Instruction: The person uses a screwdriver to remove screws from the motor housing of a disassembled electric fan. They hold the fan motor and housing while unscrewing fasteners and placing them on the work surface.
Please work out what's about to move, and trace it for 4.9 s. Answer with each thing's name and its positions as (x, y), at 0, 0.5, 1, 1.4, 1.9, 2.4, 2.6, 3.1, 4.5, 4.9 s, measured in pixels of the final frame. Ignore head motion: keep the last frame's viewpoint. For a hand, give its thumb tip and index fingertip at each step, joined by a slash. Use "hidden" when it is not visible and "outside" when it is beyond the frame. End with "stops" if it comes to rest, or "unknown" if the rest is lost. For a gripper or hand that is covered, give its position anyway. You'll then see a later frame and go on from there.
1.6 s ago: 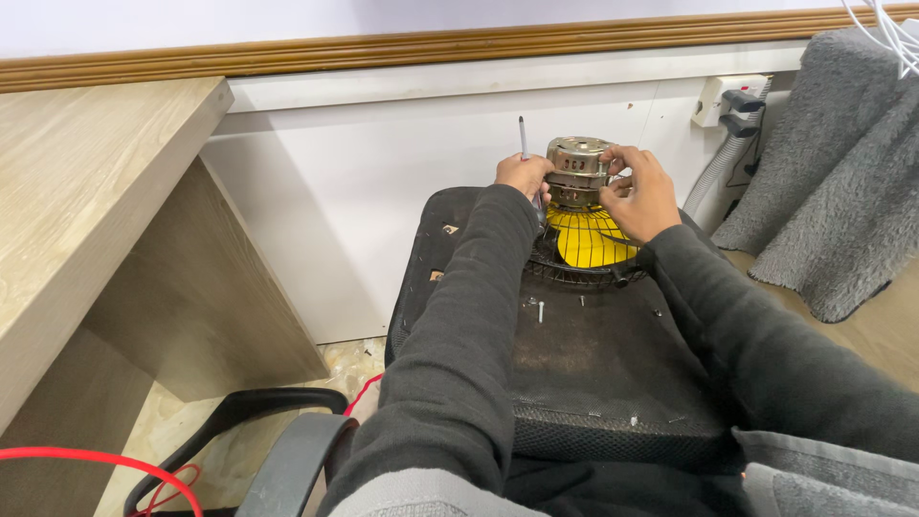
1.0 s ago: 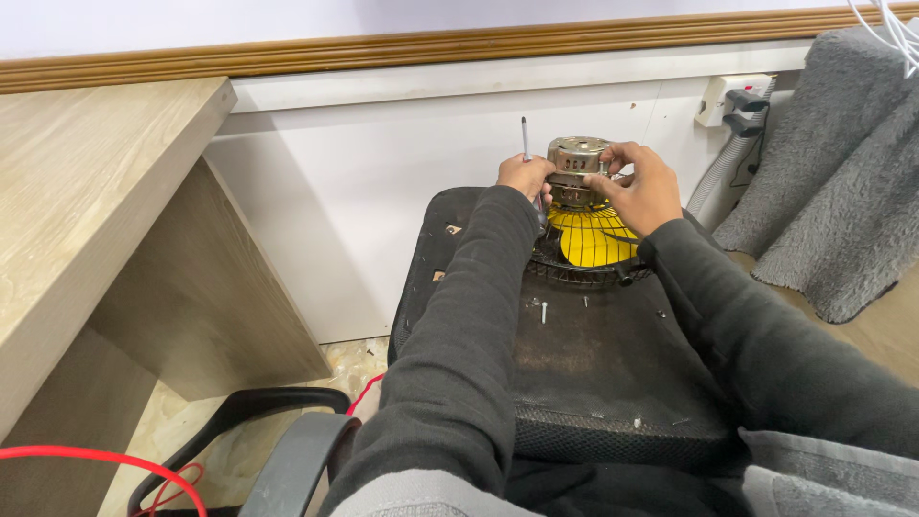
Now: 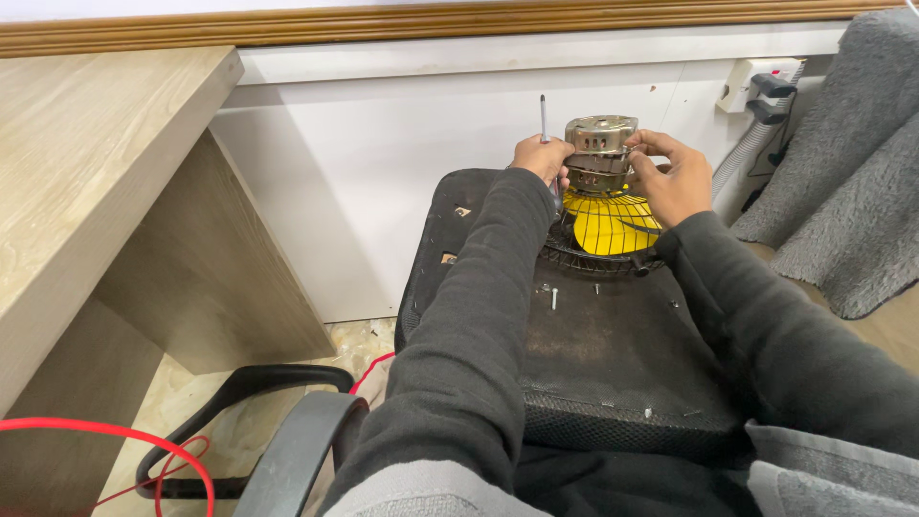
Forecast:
electric fan with metal motor, yellow blades and black cage: (603, 201) (608, 202) (609, 202) (623, 179) (606, 196) (609, 194) (611, 194) (610, 194) (607, 198) (599, 199)
screwdriver with red and black handle: (544, 139) (548, 138) (548, 139) (556, 119) (541, 141) (543, 136) (544, 136) (544, 137) (536, 144) (516, 144)
long silver screw: (554, 299) (554, 299) (554, 299) (554, 299) (554, 299) (554, 299) (554, 299) (550, 308) (592, 282) (649, 165)
left hand: (570, 147)/(569, 152) (573, 148)/(572, 151) (575, 149)/(575, 155) (584, 125)/(583, 129) (570, 145)/(569, 150) (573, 142)/(571, 149) (573, 141)/(571, 150) (574, 143)/(571, 152) (562, 141)/(560, 150) (527, 170)/(513, 167)
right hand: (633, 159)/(627, 146) (640, 161)/(631, 156) (655, 159)/(645, 155) (735, 194)/(742, 177) (621, 304)/(629, 272) (583, 305)/(594, 289) (563, 294)/(565, 285) (570, 315)/(544, 297) (603, 297)/(596, 290) (653, 184)/(648, 182)

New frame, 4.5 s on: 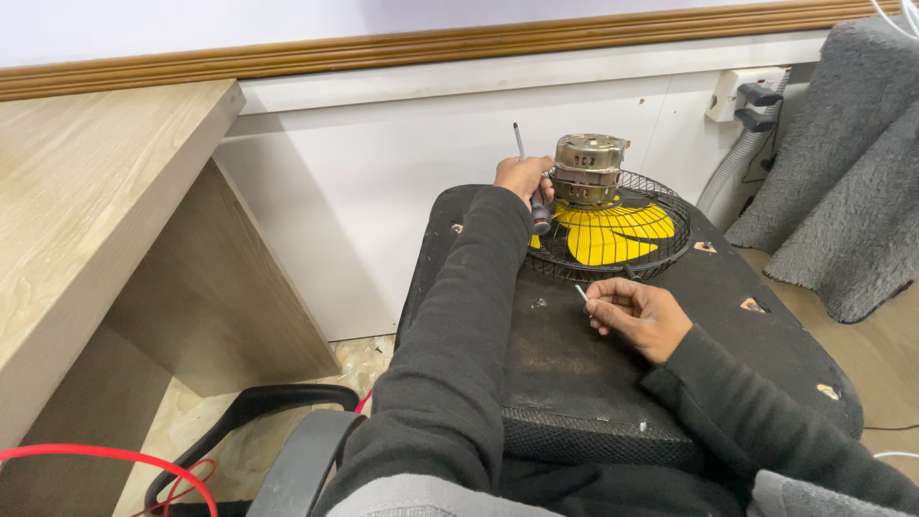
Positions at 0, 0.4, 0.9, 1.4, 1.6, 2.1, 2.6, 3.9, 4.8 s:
screwdriver with red and black handle: (524, 161) (505, 162) (516, 173) (544, 194) (555, 193) (581, 156) (562, 167) (562, 174) (592, 206)
long silver screw: (582, 293) (629, 178) (623, 161) (639, 159) (628, 159) (613, 180) (610, 177) (606, 166) (631, 155)
left hand: (549, 157)/(547, 166) (516, 186)/(502, 183) (528, 197)/(510, 188) (556, 222)/(540, 229) (570, 222)/(558, 226) (609, 172)/(596, 182) (600, 174)/(599, 178) (598, 174)/(596, 177) (619, 173)/(622, 182)
right hand: (595, 308)/(588, 301) (636, 196)/(632, 193) (626, 177)/(625, 174) (645, 171)/(645, 169) (634, 168)/(635, 167) (617, 191)/(616, 185) (632, 182)/(632, 169) (612, 172)/(623, 159) (630, 159)/(624, 158)

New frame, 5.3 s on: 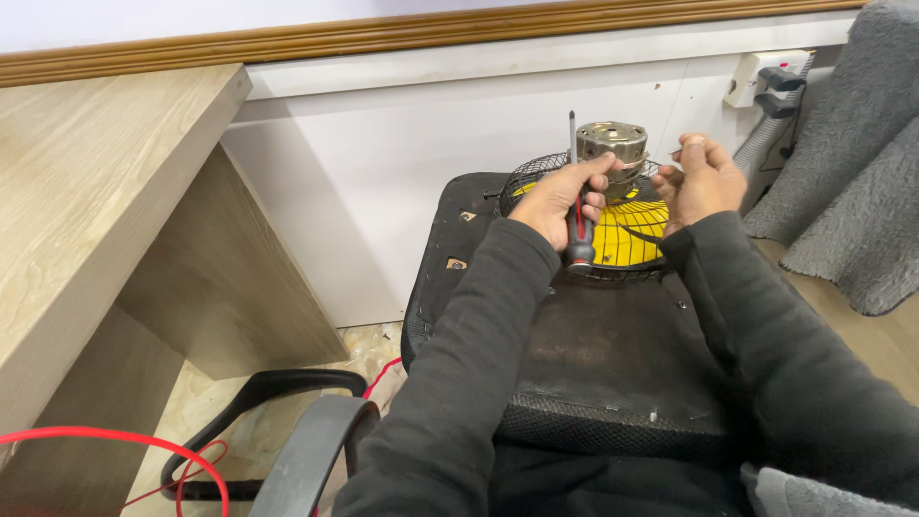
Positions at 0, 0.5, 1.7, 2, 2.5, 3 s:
screwdriver with red and black handle: (576, 187) (554, 162) stops
long silver screw: (659, 165) (645, 135) hidden hidden hidden hidden
left hand: (609, 159)/(618, 166) (582, 153)/(575, 155) (593, 156)/(574, 157) stops
right hand: (693, 139)/(681, 141) (648, 137)/(657, 128) (625, 156)/(631, 151) stops

